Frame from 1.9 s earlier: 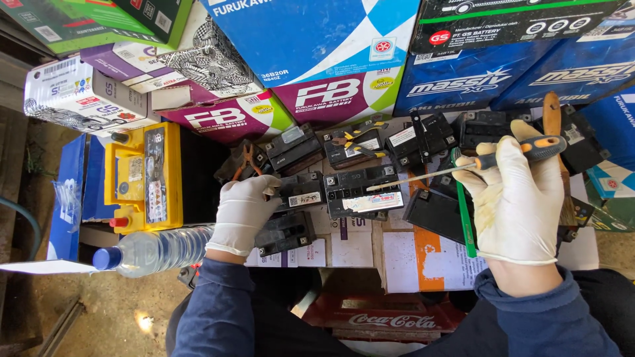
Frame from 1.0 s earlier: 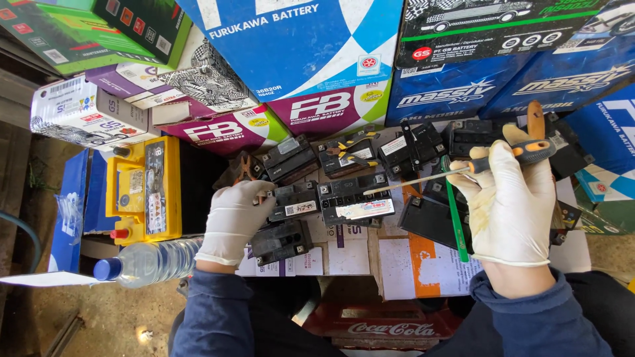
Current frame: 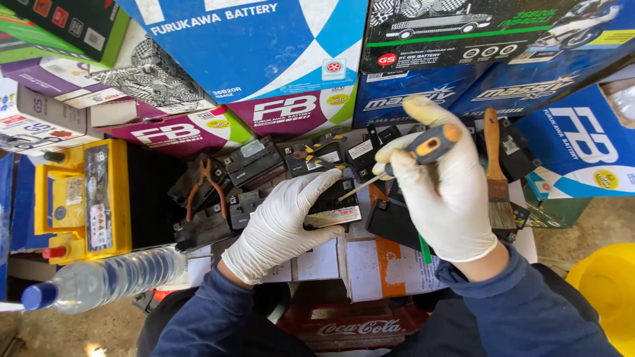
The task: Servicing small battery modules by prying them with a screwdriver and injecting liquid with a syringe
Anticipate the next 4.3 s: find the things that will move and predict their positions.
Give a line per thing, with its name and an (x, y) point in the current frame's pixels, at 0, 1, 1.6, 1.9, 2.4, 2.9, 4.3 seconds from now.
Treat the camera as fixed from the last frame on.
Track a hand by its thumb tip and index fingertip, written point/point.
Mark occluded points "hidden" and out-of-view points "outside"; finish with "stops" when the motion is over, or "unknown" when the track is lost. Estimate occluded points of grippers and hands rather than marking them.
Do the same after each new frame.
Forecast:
screwdriver with black and orange handle: (391, 170) (391, 142) (400, 148) (401, 151) (399, 153) (411, 147) (403, 156)
left hand: (340, 229)/(337, 172) (332, 205)/(338, 164) (335, 201)/(338, 184) (334, 199)/(337, 189) stops
right hand: (398, 155)/(408, 110) (404, 113)/(407, 73) (425, 117)/(422, 98) (427, 118)/(424, 108) (428, 118)/(425, 115) (443, 110)/(444, 106) (433, 123)/(427, 121)

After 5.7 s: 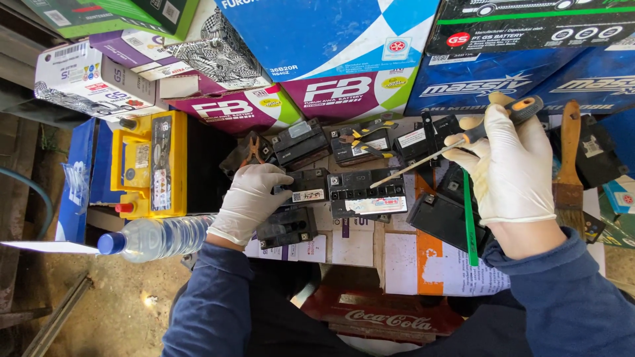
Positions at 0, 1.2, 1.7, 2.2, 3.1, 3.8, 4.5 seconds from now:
screwdriver with black and orange handle: (455, 145) (449, 146) (444, 148) (475, 138) (454, 173) (491, 137) (483, 147)
right hand: (496, 109)/(494, 100) (485, 107)/(479, 98) (485, 105)/(479, 95) (522, 93)/(519, 75) (451, 160)/(482, 103) (531, 100)/(534, 75) (534, 106)/(528, 104)

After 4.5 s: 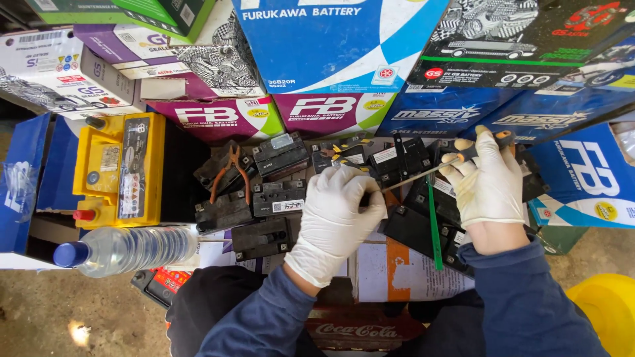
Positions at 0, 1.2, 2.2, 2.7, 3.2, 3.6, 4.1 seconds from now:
screwdriver with black and orange handle: (446, 165) (435, 160) (377, 145) (366, 154) (364, 154) (351, 156) (365, 151)
left hand: (368, 195)/(371, 194) (275, 203)/(275, 201) unknown
right hand: (485, 133)/(480, 131) (476, 130)/(464, 124) (394, 152)/(404, 143) (377, 163)/(384, 149) (378, 173)/(379, 156) (373, 171)/(368, 155) (390, 167)/(384, 147)

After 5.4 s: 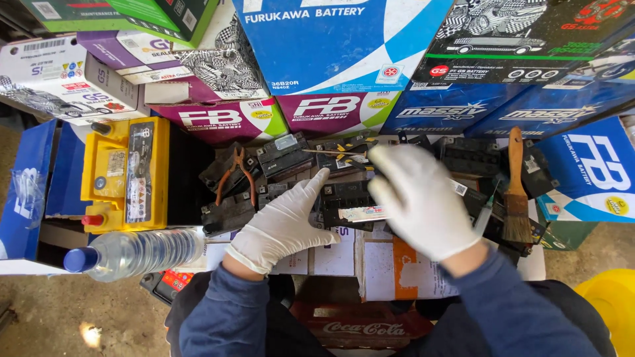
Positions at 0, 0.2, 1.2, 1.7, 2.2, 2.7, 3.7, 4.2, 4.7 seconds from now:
clear syringe with green needle hub: (482, 221) (482, 221) (505, 210) (514, 206) (392, 200) (390, 149) (339, 156) (330, 184) (332, 170)
left hand: (340, 238)/(328, 167) (336, 232)/(334, 172) (334, 238)/(327, 165) (326, 209)/(318, 160) (362, 201)/(364, 178) (330, 176)/(345, 167) (322, 228)/(330, 175) (334, 230)/(332, 172) (333, 231)/(332, 175)
right hand: (373, 186)/(368, 159) (346, 240)/(341, 203) (474, 214)/(487, 209) (504, 218)/(507, 203) (391, 205)/(380, 154) (415, 116)/(417, 73) (359, 140)/(342, 136) (370, 145)/(349, 140) (353, 173)/(332, 166)

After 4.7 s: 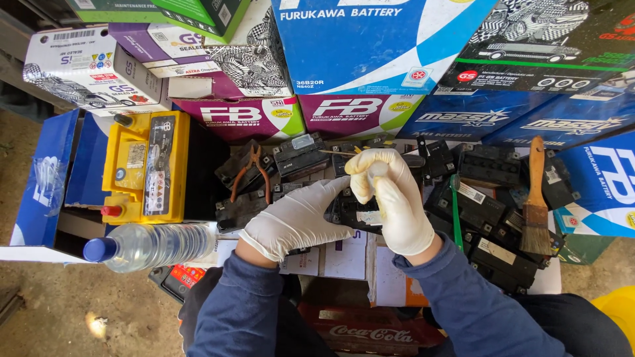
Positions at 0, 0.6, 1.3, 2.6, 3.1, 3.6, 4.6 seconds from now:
clear syringe with green needle hub: (378, 175) hidden hidden hidden hidden hidden (404, 219)
right hand: (382, 178)/(357, 170) (413, 190)/(398, 222) (423, 184)/(405, 216) (429, 197)/(416, 216) (432, 209)/(420, 224) (440, 203)/(425, 217) (397, 221)/(384, 227)

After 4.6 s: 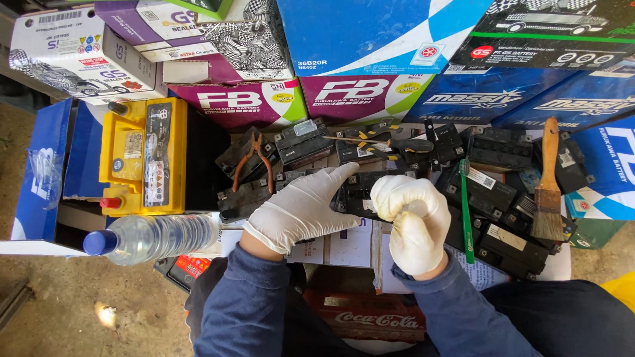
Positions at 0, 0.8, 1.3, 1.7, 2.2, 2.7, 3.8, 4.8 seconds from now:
clear syringe with green needle hub: (413, 209) (413, 226) (411, 212) (418, 197) (397, 200) (399, 199) (408, 194) (404, 194)
right hand: (405, 211)/(391, 217) (406, 245)/(412, 224) (400, 224)/(398, 195) (401, 206)/(410, 175) (386, 211)/(370, 173) (386, 214)/(372, 179) (392, 207)/(384, 174) (391, 208)/(382, 181)

